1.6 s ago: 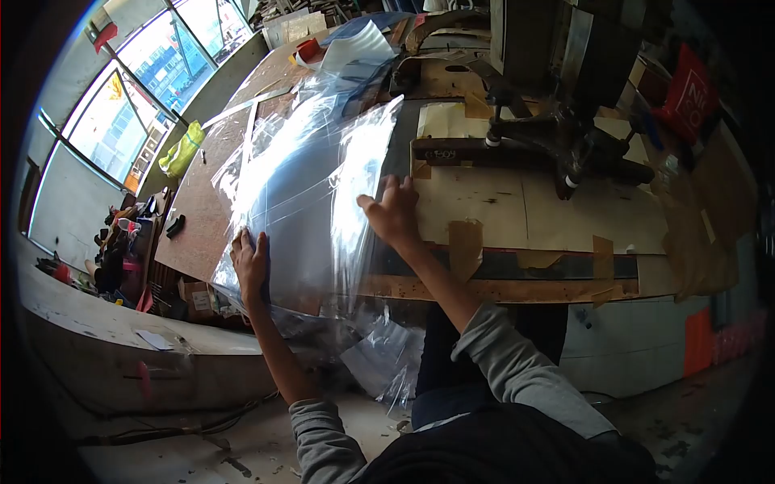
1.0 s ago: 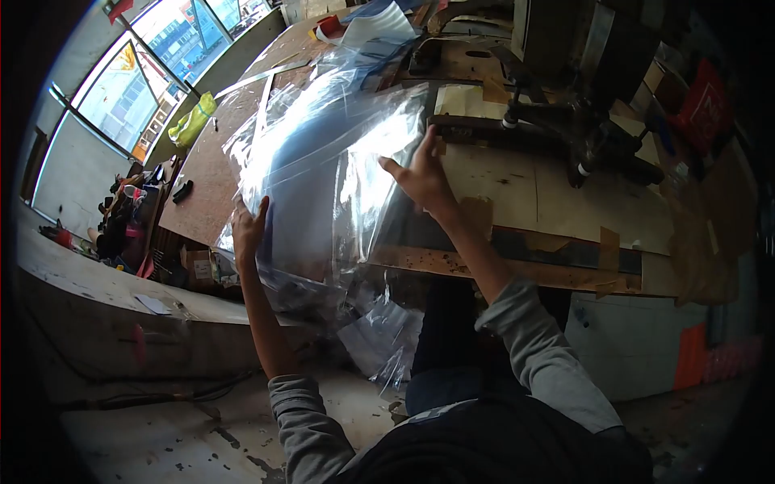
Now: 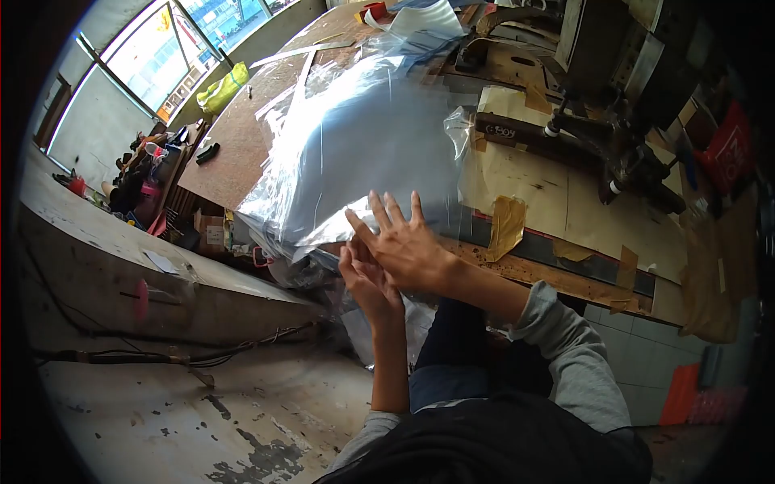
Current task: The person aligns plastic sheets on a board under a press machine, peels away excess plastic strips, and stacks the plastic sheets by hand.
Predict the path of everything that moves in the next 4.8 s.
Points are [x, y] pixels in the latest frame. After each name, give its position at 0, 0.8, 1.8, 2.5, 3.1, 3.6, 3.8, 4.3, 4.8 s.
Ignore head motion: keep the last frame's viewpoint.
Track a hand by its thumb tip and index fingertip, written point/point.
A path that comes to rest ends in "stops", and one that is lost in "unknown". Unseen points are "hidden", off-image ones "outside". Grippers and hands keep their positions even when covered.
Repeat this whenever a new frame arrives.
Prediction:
stack of clear plastic sheets: [369, 163] [356, 122] [504, 301] [534, 339] [582, 288] [666, 164] [666, 143] [658, 146] [646, 164]
left hand: [339, 247]/[358, 221] [350, 212]/[383, 188] [367, 275]/[401, 260] [457, 307]/[454, 297] [448, 327]/[448, 304] [525, 191]/[535, 127] [544, 131]/[550, 106] [548, 139]/[540, 103] [532, 168]/[539, 142]
right hand: [371, 254]/[350, 205] [355, 122]/[357, 127] [609, 362]/[594, 342] [582, 392]/[595, 366] [633, 369]/[640, 358] [683, 271]/[701, 244] [706, 236]/[709, 228] [685, 251]/[691, 235] [681, 261]/[681, 253]

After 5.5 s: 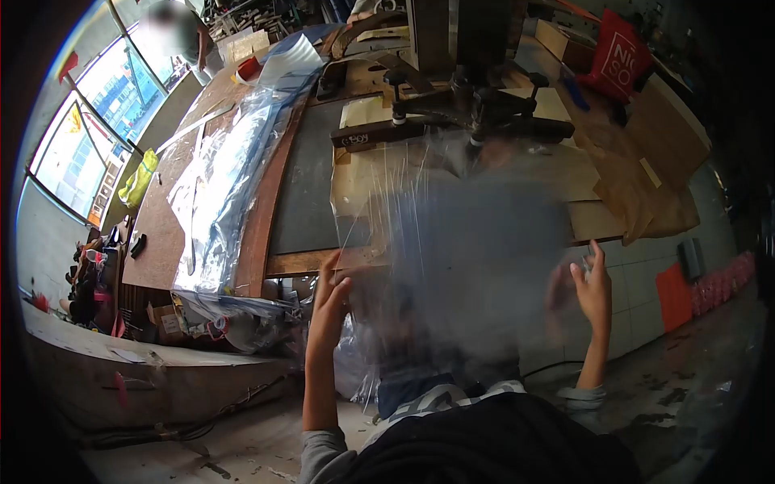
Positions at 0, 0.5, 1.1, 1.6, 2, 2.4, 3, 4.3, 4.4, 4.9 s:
stack of clear plastic sheets: [460, 260] [458, 282] [459, 301] [347, 244] [177, 168] [203, 177] [209, 171] stops
left hand: [348, 284]/[338, 253] [404, 319]/[362, 305] [388, 327]/[387, 300] [253, 299]/[244, 267] [117, 153]/[104, 153] [262, 150]/[261, 149] [220, 142]/[228, 124] [225, 137]/[228, 126] [226, 136]/[229, 125] [228, 130]/[232, 120]
right hand: [574, 265]/[591, 244] [429, 323]/[461, 280] [538, 302]/[536, 279] [453, 276]/[445, 239] [201, 175]/[208, 166] [263, 225]/[261, 229] [535, 294]/[532, 291] [490, 283]/[520, 267] [491, 283]/[520, 267] [496, 278]/[522, 264]

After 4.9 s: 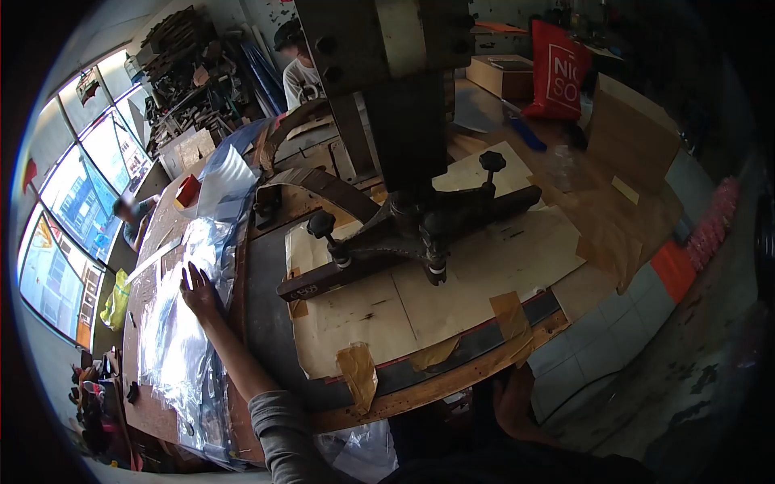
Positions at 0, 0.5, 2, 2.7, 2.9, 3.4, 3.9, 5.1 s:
single clear plastic sheet: hidden hidden [212, 94] [182, 131] [155, 162] outside [452, 481] [444, 406]
left hand: [181, 278]/[182, 264] [177, 266]/[193, 244] [180, 262]/[193, 247] [184, 170]/[180, 162] [132, 205]/[124, 197] outside [344, 477]/[343, 464] [409, 406]/[378, 381]
right hand: [492, 383]/[517, 359] [493, 382]/[516, 359] [495, 381]/[517, 357] [502, 375]/[524, 353] [500, 376]/[522, 352] [471, 461]/[453, 425] [551, 429]/[515, 390] [478, 331]/[482, 308]

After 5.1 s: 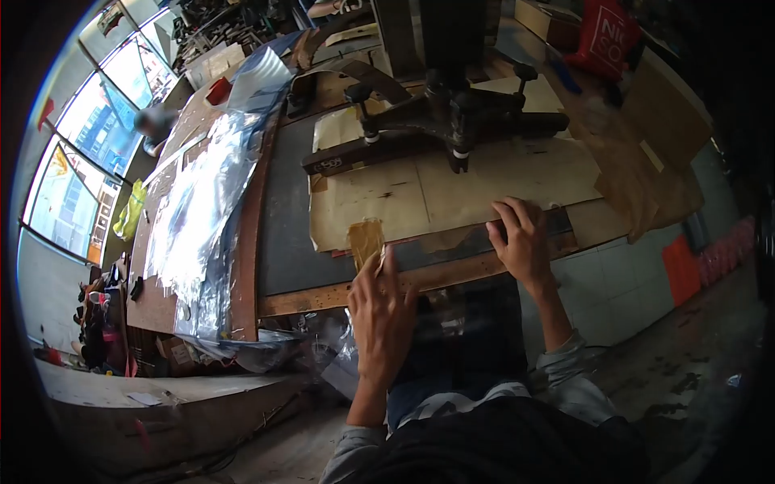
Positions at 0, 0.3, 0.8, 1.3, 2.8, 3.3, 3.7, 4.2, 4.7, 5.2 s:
single clear plastic sheet: [448, 284] [470, 261] [465, 250] [472, 263] [448, 270] [444, 286] [463, 261] [456, 282] [466, 312] [464, 314]
left hand: [412, 283]/[388, 246] [452, 242]/[449, 214] [398, 256]/[398, 249] [458, 265]/[456, 222] [411, 284]/[403, 285] [414, 224]/[415, 221] [428, 217]/[426, 214] [399, 213]/[398, 211] [434, 273]/[421, 227] [448, 246]/[441, 205]
right hand: [491, 227]/[498, 204] [497, 223]/[502, 214] [521, 252]/[521, 248] [522, 248]/[524, 240] [512, 257]/[510, 258] [531, 309]/[528, 307] [539, 234]/[541, 222] [555, 284]/[557, 281] [548, 351]/[549, 348] [577, 302]/[557, 297]

